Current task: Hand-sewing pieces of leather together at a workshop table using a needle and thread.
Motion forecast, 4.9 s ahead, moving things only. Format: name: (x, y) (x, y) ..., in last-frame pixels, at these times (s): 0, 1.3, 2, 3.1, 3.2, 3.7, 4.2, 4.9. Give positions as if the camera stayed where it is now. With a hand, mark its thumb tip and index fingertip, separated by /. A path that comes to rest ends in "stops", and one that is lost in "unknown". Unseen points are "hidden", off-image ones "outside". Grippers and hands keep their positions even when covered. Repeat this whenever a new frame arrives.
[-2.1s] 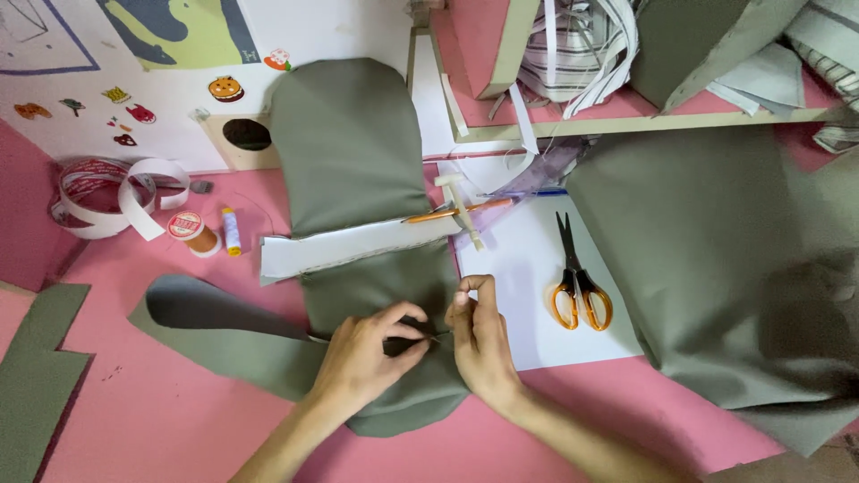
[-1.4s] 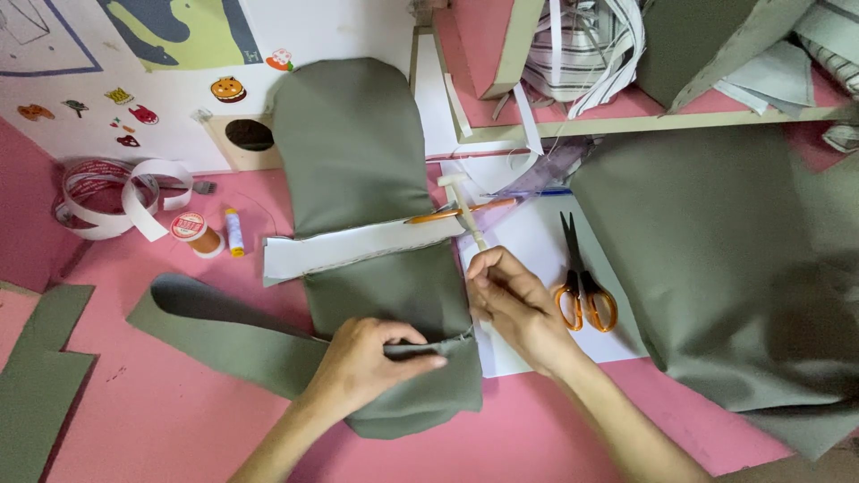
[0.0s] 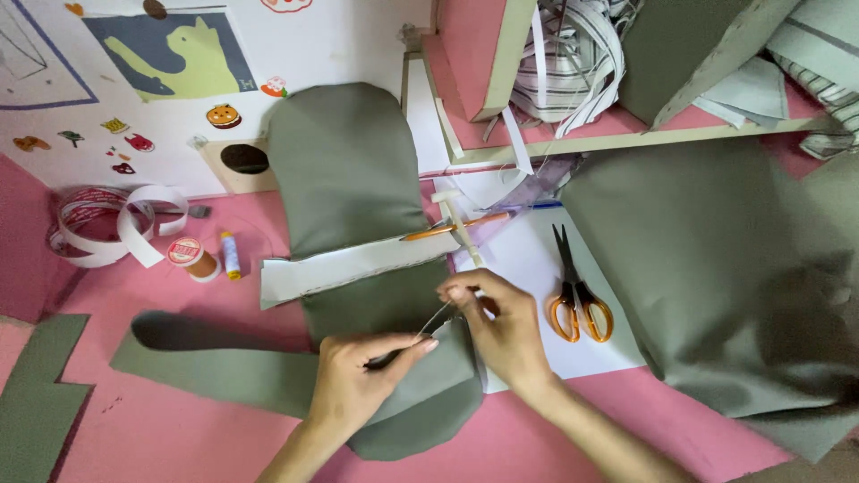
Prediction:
folded green leather strip: (289, 380) (273, 384) (269, 385) (279, 387) (273, 386) (277, 389) stops
sewing needle with thread: (435, 317) (414, 331) (410, 333) (411, 335) (408, 327) (404, 320) (418, 335) (417, 344)
left hand: (429, 346)/(424, 340) (401, 335)/(400, 325) (399, 336)/(401, 328) (384, 344)/(405, 340) (384, 333)/(396, 326) (388, 333)/(402, 320) (396, 349)/(416, 337) (396, 345)/(413, 350)
right hand: (451, 286)/(442, 291) (422, 342)/(420, 335) (415, 342)/(412, 330) (414, 346)/(415, 338) (415, 346)/(417, 347) (411, 348)/(411, 345) (423, 339)/(424, 336) (457, 314)/(452, 295)

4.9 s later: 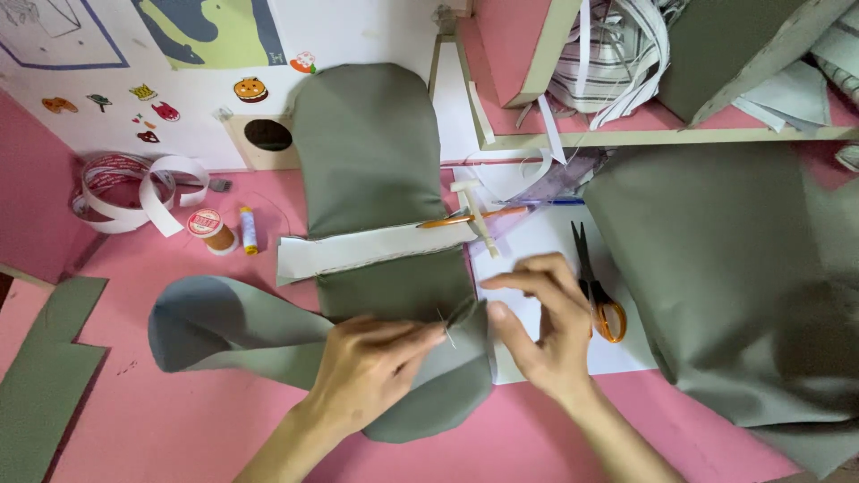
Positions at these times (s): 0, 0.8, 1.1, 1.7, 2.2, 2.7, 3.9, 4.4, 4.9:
sewing needle with thread: (447, 329) (453, 343) (514, 277) (538, 257) (499, 324) (460, 389) hidden hidden hidden
left hand: (425, 327)/(443, 334) (448, 367)/(449, 359) (459, 385)/(458, 385) (461, 398)/(465, 394) (463, 413)/(460, 416) (451, 410)/(455, 401) (452, 378)/(453, 379) (462, 355)/(461, 358) (458, 354)/(458, 351)
right hand: (493, 302)/(488, 282) (471, 316)/(471, 327) (524, 263)/(520, 274) (526, 262)/(527, 276) (523, 264)/(520, 285) (466, 390)/(459, 389) (491, 292)/(453, 284) (512, 305)/(501, 337) unknown

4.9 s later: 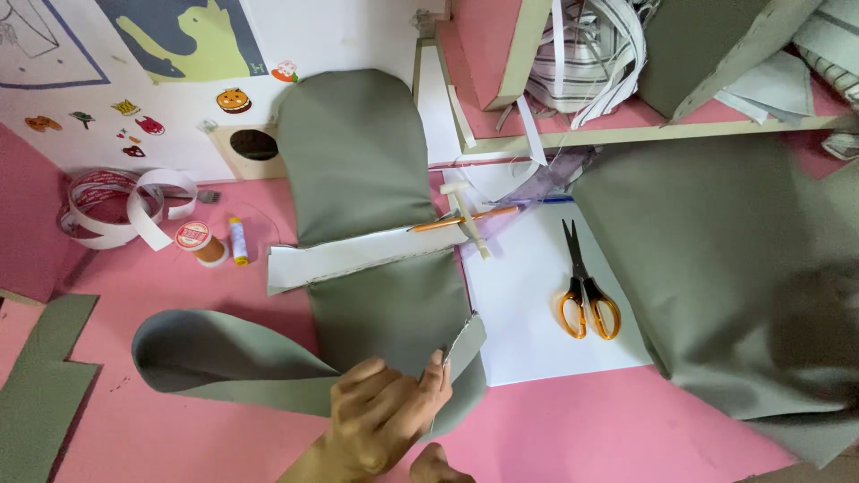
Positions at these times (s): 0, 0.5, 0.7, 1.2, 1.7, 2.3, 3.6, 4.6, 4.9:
sewing needle with thread: hidden hidden (465, 345) (462, 336) (441, 343) (440, 342) (437, 325) (451, 351) (446, 341)
left hand: (443, 365)/(442, 362) (444, 359)/(440, 358) (442, 355)/(435, 351) (432, 348)/(430, 345) (421, 342)/(423, 340) (420, 341)/(421, 347) (424, 335)/(433, 323) (429, 350)/(445, 348) (420, 347)/(440, 340)

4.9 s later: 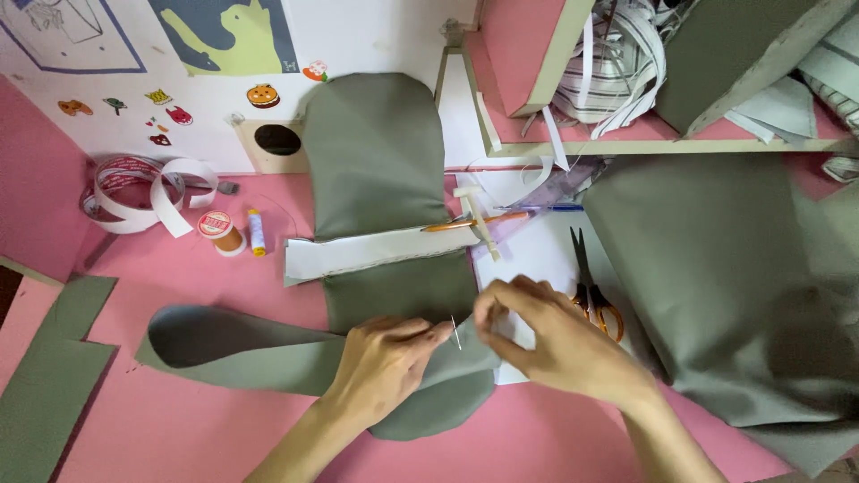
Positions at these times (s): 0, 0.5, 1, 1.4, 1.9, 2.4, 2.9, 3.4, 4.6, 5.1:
folded green leather strip: (309, 366) (314, 361) (323, 372) (329, 375) (322, 374) (315, 375) (316, 375) (316, 375) (327, 378) (328, 380)
sewing needle with thread: (456, 333) (466, 348) (503, 267) (484, 271) (470, 288) (473, 344) (464, 346) (460, 346) (460, 330) (463, 337)
left hand: (430, 337)/(451, 331) (426, 340)/(453, 347) (449, 364)/(426, 378) (464, 371)/(449, 385) (457, 353)/(460, 348) (448, 347)/(448, 350) (444, 344)/(446, 350) (444, 348)/(446, 348) (452, 341)/(461, 331) (454, 348)/(462, 340)
right hand: (483, 337)/(483, 336) (464, 337)/(462, 340) (501, 277)/(497, 289) (490, 272)/(494, 285) (486, 301)/(475, 281) (483, 356)/(482, 358) (475, 363)/(472, 362) (470, 360)/(469, 358) stops

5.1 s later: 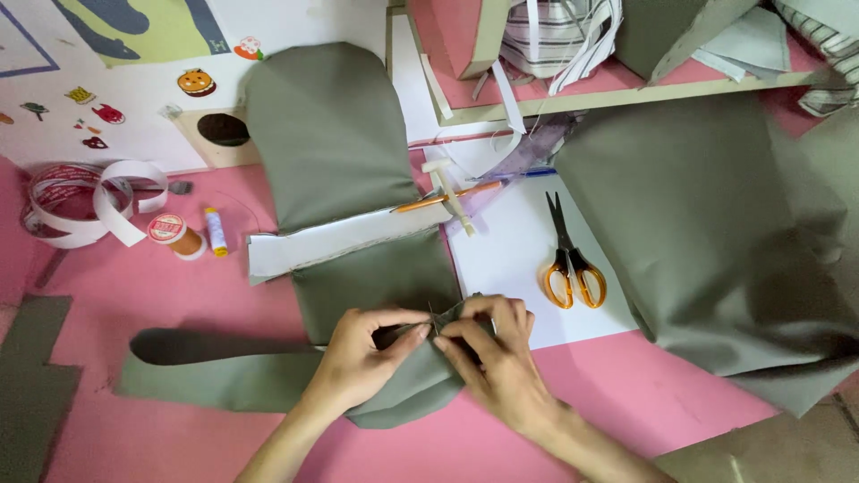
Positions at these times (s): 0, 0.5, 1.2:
right hand: (439, 344)/(444, 340) (445, 322)/(444, 325) (458, 318)/(454, 317)

